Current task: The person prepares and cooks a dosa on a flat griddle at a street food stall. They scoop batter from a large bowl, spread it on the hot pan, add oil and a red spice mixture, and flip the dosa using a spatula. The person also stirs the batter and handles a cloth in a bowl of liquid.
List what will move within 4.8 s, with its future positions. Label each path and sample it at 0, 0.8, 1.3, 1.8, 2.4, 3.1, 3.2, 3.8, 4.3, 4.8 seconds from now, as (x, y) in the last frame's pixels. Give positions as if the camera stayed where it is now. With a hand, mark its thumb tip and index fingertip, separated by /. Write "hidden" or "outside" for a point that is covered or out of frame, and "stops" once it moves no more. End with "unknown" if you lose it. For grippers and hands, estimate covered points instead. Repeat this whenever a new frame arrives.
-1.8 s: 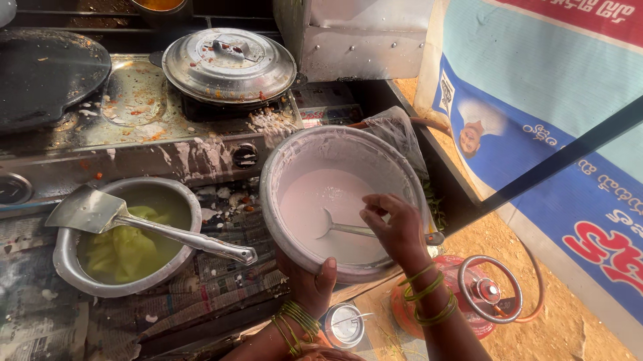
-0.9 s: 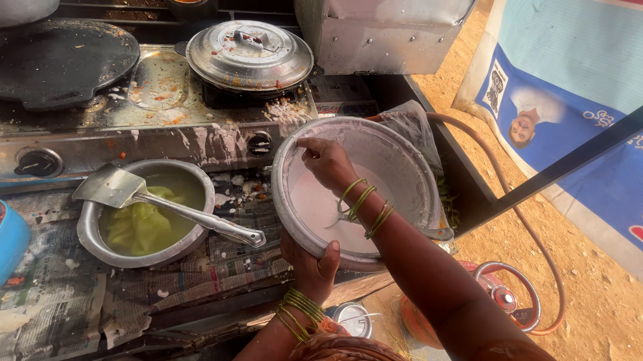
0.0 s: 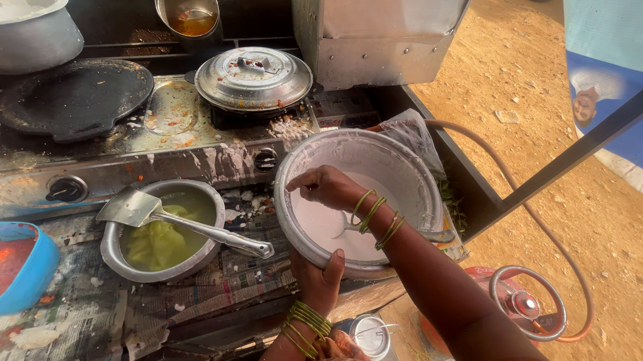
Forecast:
large metal batter pot: (359, 202) (350, 201) stops
long steel ladle: (354, 227) (354, 227) (377, 229) stops
left hand: (341, 254)/(319, 232) (333, 250)/(307, 224) (331, 252)/(304, 224) (330, 252)/(300, 224) (329, 251)/(298, 222) (330, 250)/(305, 225) (330, 250)/(302, 224) (329, 250)/(302, 222) (331, 252)/(295, 222) (329, 254)/(290, 222)
right hand: (301, 194)/(290, 190) (368, 227)/(362, 214) (419, 244)/(415, 241) (423, 244)/(424, 251) (431, 239)/(426, 247) (426, 249)/(417, 237) (425, 249)/(416, 240) (430, 250)/(426, 252) (425, 251)/(420, 247) (428, 248)/(418, 244)

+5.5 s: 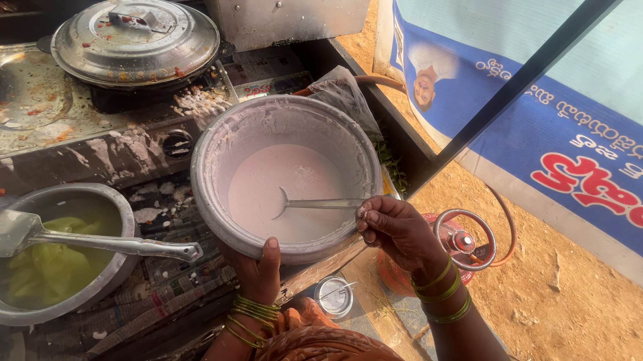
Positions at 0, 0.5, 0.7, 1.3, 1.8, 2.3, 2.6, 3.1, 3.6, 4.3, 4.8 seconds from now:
metal spatula: (66, 238) (66, 238) (66, 238) (66, 238) (66, 238) (45, 250) (63, 161) (156, 76) outside (215, 85) (230, 67)
round steel lid: (135, 41) (135, 41) (135, 41) (135, 41) (135, 41) (135, 41) (135, 41) (117, 47) outside outside outside
large metal batter pot: (286, 178) (288, 178) (290, 179) (295, 175) (285, 180) (279, 197) stops
left hand: (274, 244)/(224, 217) (276, 245)/(228, 216) (278, 245)/(229, 216) (282, 240)/(246, 213) (282, 238)/(251, 212) (179, 349)/(172, 318) outside outside (16, 357)/outside outside outside
right hand: (371, 212)/(366, 213) (366, 212)/(363, 214) (367, 208)/(364, 213) (364, 214)/(364, 222) (322, 226)/(319, 225) (136, 286)/(97, 243) (155, 209)/(118, 184) (187, 134)/(187, 106) (46, 166)/(29, 134) (253, 114)/(247, 92) (278, 82)/(258, 62)

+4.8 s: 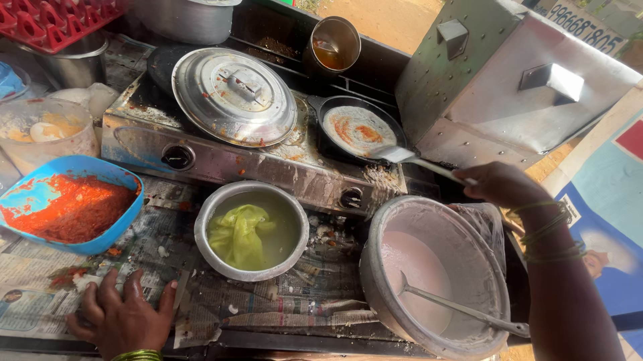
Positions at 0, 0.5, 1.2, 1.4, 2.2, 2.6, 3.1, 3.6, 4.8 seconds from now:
metal spatula: (424, 163) (434, 145) (405, 152) (401, 155) (392, 160) (370, 149) (382, 145) (389, 142) (390, 138)
right hand: (460, 191)/(448, 171) (469, 160)/(456, 149) (427, 182)/(424, 165) (451, 184)/(438, 164) (420, 203)/(414, 175) (398, 180)/(398, 166) (403, 178)/(400, 161) (408, 175)/(406, 158) (435, 162)/(423, 147)

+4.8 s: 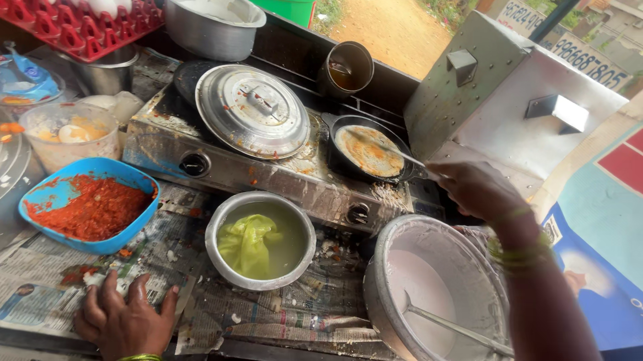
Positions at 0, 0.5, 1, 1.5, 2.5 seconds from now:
metal spatula: (400, 153) (418, 211) (256, 241) (272, 248) (272, 248)
left hand: (175, 291)/(147, 281) (168, 304)/(142, 292) (174, 295)/(144, 285) (203, 294)/(173, 286) (192, 290)/(165, 282)
right hand: (444, 179)/(432, 164) (456, 270)/(451, 242) (312, 277)/(303, 265) (115, 132)/(101, 125) (247, 34)/(245, 35)

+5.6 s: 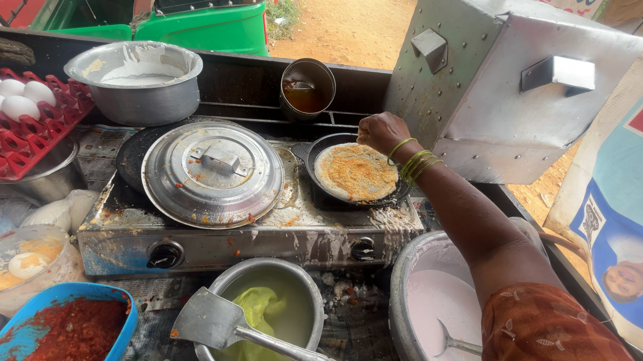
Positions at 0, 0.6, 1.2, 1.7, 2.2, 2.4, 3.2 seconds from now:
right hand: (365, 138)/(366, 138) (362, 169)/(344, 146) (261, 291)/(265, 289) (264, 307)/(257, 295) (327, 261)/(325, 227) (323, 259)/(323, 234) (292, 286)/(291, 289)

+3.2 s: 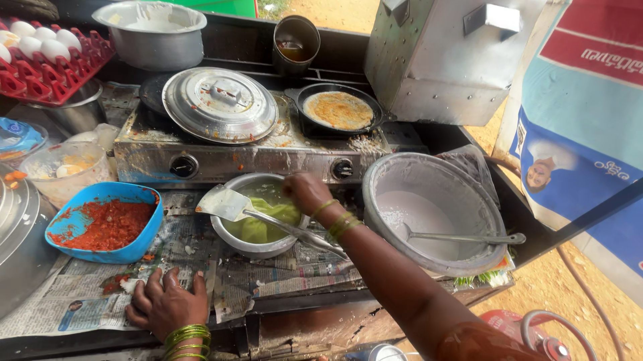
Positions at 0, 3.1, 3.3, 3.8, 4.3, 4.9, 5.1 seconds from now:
large metal batter pot: (434, 214) (434, 214) (434, 214) (434, 214) (419, 196) stops
long steel ladle: (457, 238) (456, 234) (456, 227) (451, 216) (444, 204) stops
left hand: (199, 277)/(176, 274) (179, 281)/(159, 280) (172, 279)/(151, 280) (184, 287)/(159, 284) (206, 275)/(176, 273) (417, 256)/(385, 218) (428, 260)/(393, 229)
right hand: (288, 191)/(288, 194) (527, 232)/(531, 221) (511, 231)/(520, 217) (507, 213)/(518, 199) (487, 238)/(480, 229) (496, 223)/(486, 221) (497, 232)/(484, 229)

